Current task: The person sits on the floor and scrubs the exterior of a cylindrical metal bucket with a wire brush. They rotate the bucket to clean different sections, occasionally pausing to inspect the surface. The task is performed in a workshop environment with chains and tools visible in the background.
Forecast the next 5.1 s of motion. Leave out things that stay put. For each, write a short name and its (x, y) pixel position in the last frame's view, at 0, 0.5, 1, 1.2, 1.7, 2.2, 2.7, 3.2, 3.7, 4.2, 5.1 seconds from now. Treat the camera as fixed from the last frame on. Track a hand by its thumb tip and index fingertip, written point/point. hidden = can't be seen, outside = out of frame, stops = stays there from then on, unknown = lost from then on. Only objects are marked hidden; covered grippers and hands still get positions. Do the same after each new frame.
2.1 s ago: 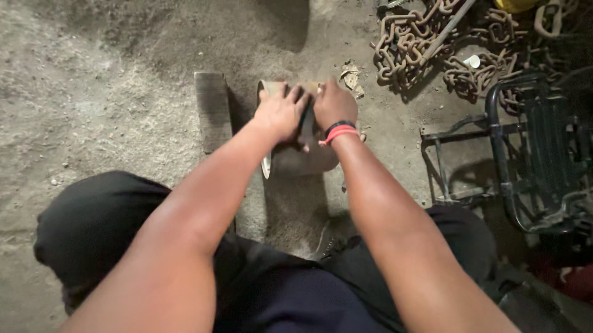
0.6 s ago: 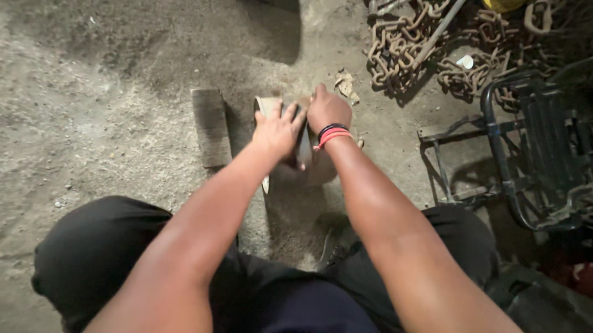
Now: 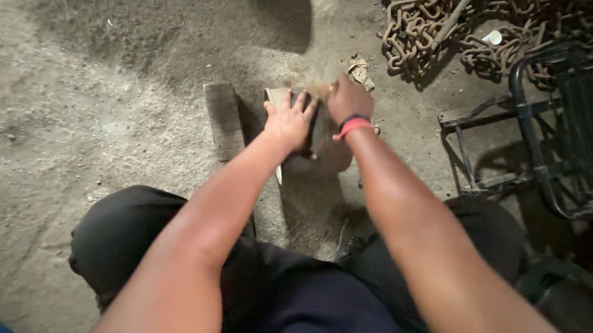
small dark abrasive scrubber: (335, 85) (336, 125) (339, 88) (340, 118) (338, 82) (351, 90) (334, 123) (341, 87) (346, 84) (345, 127) (333, 114)
left hand: (313, 159)/(316, 96) (301, 147)/(317, 89) (309, 141)/(317, 87) (305, 141)/(322, 86) (302, 135)/(323, 89) (312, 147)/(338, 102) (300, 140)/(314, 86) (308, 147)/(324, 95) (309, 147)/(328, 100) (313, 145)/(320, 87) (311, 141)/(321, 89)
right hand: (332, 86)/(338, 82) (333, 127)/(339, 127) (336, 92)/(344, 90) (337, 123)/(343, 120) (337, 85)/(342, 86) (350, 88)/(357, 87) (330, 129)/(336, 124) (338, 91)/(345, 89) (344, 89)/(351, 88) (342, 131)/(348, 128) (329, 120)/(336, 114)

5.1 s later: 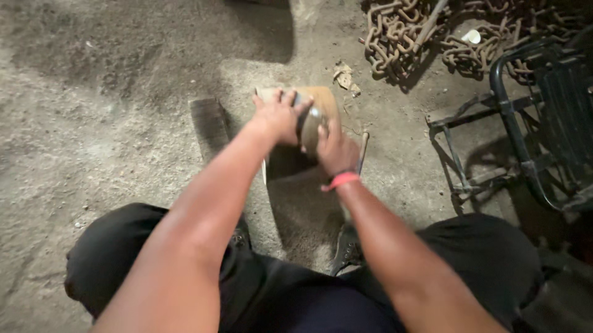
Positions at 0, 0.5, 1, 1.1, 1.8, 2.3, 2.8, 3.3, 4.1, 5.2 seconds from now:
small dark abrasive scrubber: (324, 123) (318, 117) (313, 115) (318, 116) (303, 128) (325, 122) (299, 131) (293, 131) (293, 122) (331, 101)
left hand: (303, 151)/(311, 99) (303, 144)/(303, 92) (299, 144)/(304, 95) (299, 149)/(301, 97) (295, 137)/(300, 91) (291, 150)/(298, 93) (291, 144)/(300, 92) (286, 139)/(299, 93) (290, 131)/(301, 89) (290, 155)/(290, 100)
right hand: (321, 129)/(327, 123) (314, 125)/(327, 111) (314, 120)/(321, 114) (319, 119)/(325, 111) (305, 136)/(310, 130) (323, 128)/(329, 123) (301, 136)/(304, 137) (301, 137)/(302, 131) (294, 129)/(297, 129) (328, 106)/(335, 100)

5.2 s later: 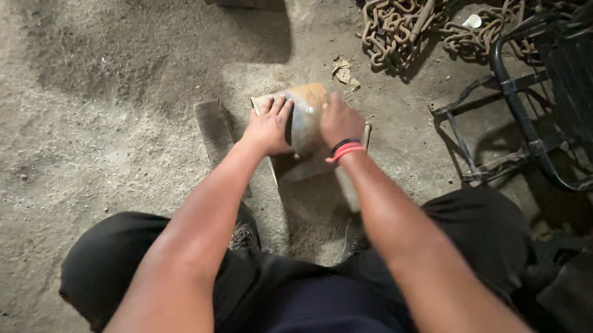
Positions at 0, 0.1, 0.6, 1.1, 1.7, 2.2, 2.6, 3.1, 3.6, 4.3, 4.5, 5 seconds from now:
small dark abrasive scrubber: (327, 99) (331, 97) hidden hidden hidden (322, 99) (324, 97) (328, 94) (337, 91) (299, 114) (332, 92) hidden
right hand: (324, 104)/(331, 99) (327, 105)/(334, 100) (321, 109)/(327, 107) (304, 110)/(309, 105) (305, 116)/(309, 117) (320, 103)/(325, 94) (310, 111)/(314, 105) (325, 99)/(331, 94) (331, 94)/(338, 93) (300, 120)/(305, 118) (328, 97)/(335, 96) (322, 106)/(334, 104)

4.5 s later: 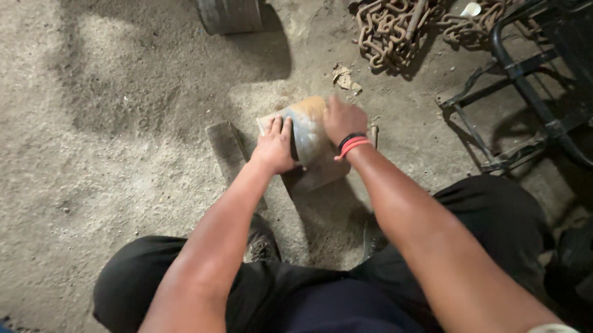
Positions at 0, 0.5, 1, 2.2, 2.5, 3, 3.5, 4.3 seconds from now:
rusty cylindrical metal bucket: (309, 144) (310, 149) (307, 150) (304, 156) (308, 155) stops
small dark abrasive scrubber: (328, 103) hidden hidden (324, 112) (297, 129) (305, 128) (309, 124) (297, 130)
right hand: (325, 108)/(332, 106) (320, 117)/(333, 114) (313, 116)/(315, 120) (317, 118)/(327, 113) (298, 133)/(303, 126) (304, 125)/(310, 117) (308, 123)/(315, 117) (301, 133)/(306, 130)

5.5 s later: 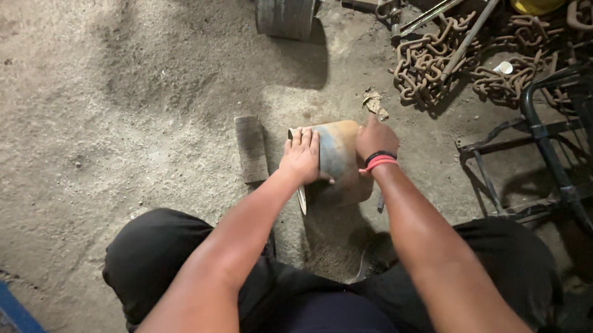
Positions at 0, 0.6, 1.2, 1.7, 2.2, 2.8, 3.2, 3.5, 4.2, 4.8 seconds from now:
small dark abrasive scrubber: (364, 125) hidden hidden hidden hidden hidden (364, 121) (361, 124) (354, 130) (332, 140)
left hand: (330, 182)/(313, 131) (330, 178)/(312, 128) (330, 179)/(313, 129) (330, 182)/(311, 131) (329, 181)/(312, 132) (328, 175)/(313, 129) (331, 179)/(311, 128) (332, 175)/(310, 127) (330, 173)/(312, 124) (328, 165)/(317, 121)
right hand: (360, 127)/(369, 123) (334, 136)/(338, 137) (334, 135)/(340, 134) (344, 126)/(346, 128) (354, 121)/(357, 123) (340, 131)/(343, 131) (360, 124)/(369, 122) (339, 130)/(343, 128) (348, 132)/(357, 127) (330, 144)/(336, 135)

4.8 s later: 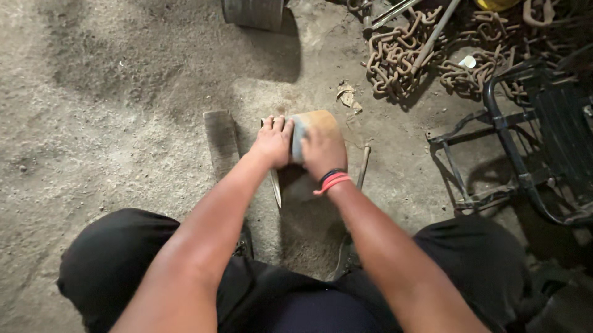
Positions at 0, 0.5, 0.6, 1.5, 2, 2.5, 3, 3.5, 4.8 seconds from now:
small dark abrasive scrubber: (305, 135) (321, 129) (314, 128) (310, 134) (298, 137) (325, 126) (347, 117) (350, 124) (311, 154)
left hand: (302, 160)/(289, 116) (300, 161)/(285, 113) (299, 151)/(278, 108) (269, 139)/(277, 152) (277, 132)/(290, 145) (274, 128)/(284, 141) (275, 129)/(281, 142) (274, 127)/(277, 137) (265, 115)/(262, 127)
right hand: (304, 139)/(309, 130) (319, 133)/(328, 130) (311, 133)/(321, 130) (306, 140)/(317, 135) (293, 144)/(304, 141) (322, 130)/(330, 126) (342, 119)/(351, 118) (344, 124)/(349, 123) (308, 160)/(314, 162)

